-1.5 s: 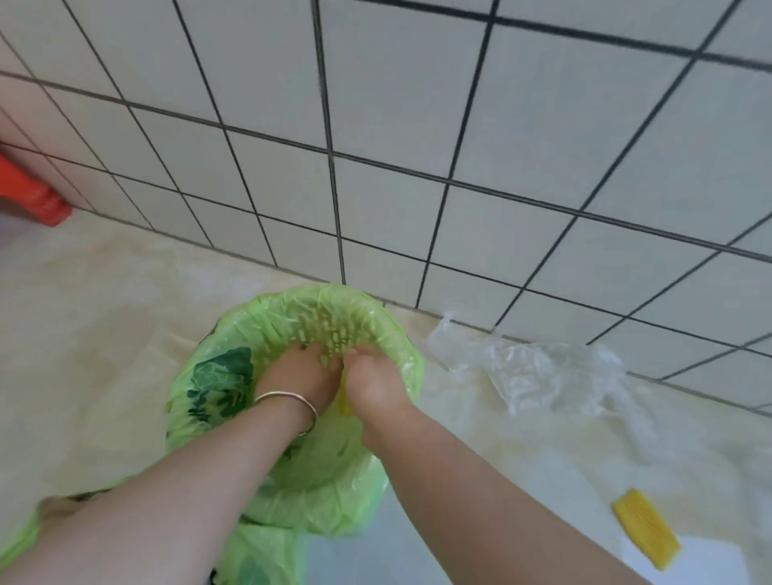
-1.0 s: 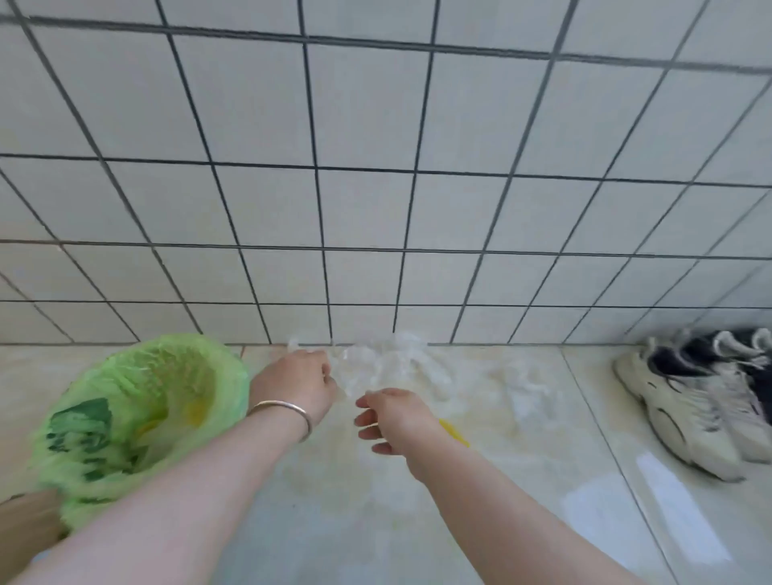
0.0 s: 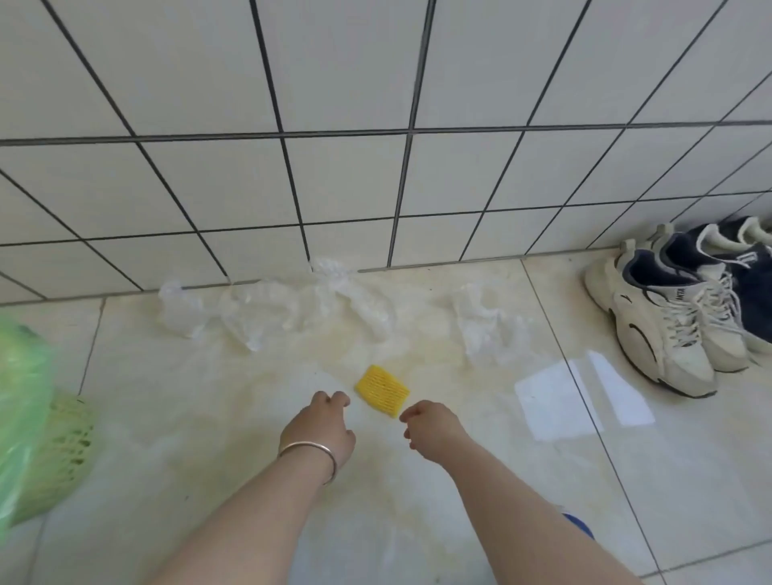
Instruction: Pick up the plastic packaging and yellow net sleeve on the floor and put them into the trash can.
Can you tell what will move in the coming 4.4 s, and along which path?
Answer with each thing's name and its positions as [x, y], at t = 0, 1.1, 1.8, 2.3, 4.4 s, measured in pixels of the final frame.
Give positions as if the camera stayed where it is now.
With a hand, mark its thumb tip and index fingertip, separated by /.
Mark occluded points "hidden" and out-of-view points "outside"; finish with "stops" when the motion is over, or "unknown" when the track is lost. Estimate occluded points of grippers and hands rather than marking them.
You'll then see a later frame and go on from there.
yellow foam net sleeve: [382, 391] [398, 401] [299, 311] [328, 345] [157, 283]
large clear plastic packaging: [275, 308] [275, 308] [275, 308] [325, 302] [213, 303]
small clear plastic wrapper: [485, 323] [467, 332] [377, 321] hidden hidden
left hand: [347, 422]/[347, 394] [396, 393]/[393, 386] [300, 313]/[297, 310] [334, 337]/[327, 343] [185, 287]/[180, 301]
right hand: [418, 423]/[402, 425] [468, 352]/[468, 322] [370, 302]/[374, 308] [346, 334]/[342, 320] [190, 285]/[189, 280]

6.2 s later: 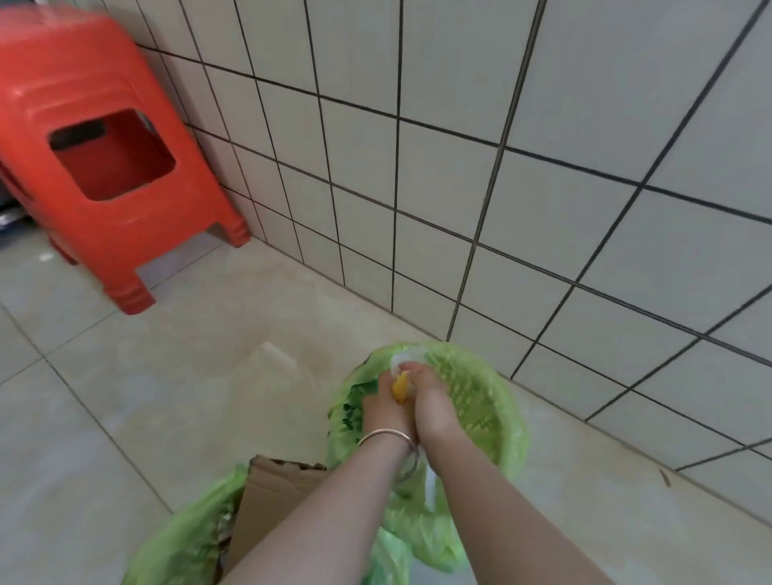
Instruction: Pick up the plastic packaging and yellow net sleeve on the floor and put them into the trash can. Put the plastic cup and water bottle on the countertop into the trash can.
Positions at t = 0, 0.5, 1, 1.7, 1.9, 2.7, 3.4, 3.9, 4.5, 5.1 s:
yellow foam net sleeve: [401, 386] [410, 401] [418, 414] [396, 427] [396, 427] [396, 427] hidden hidden hidden hidden
large clear plastic packaging: [408, 361] [414, 383] [419, 401] [416, 455] [416, 455] [416, 455] hidden hidden hidden hidden

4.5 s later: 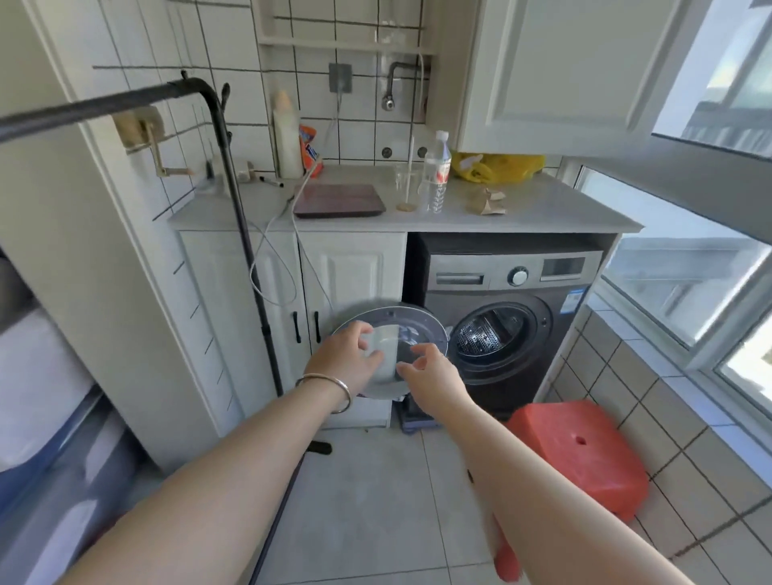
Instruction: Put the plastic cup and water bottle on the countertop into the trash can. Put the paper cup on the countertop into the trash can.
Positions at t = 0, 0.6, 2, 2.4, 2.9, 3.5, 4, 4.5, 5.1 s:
clear plastic cup with straw: [408, 189] [408, 189] [480, 212] [601, 388] outside outside outside outside hidden
clear water bottle with white cap: [437, 174] [437, 174] [511, 220] [638, 416] outside outside outside outside hidden
left hand: [381, 345]/[373, 324] [384, 229]/[382, 222] [477, 223]/[488, 206] [590, 400]/[613, 394] outside outside outside outside outside
right hand: [402, 359]/[412, 342] [401, 243]/[412, 239] [482, 225]/[515, 226] [600, 398]/[649, 426] outside outside outside outside outside

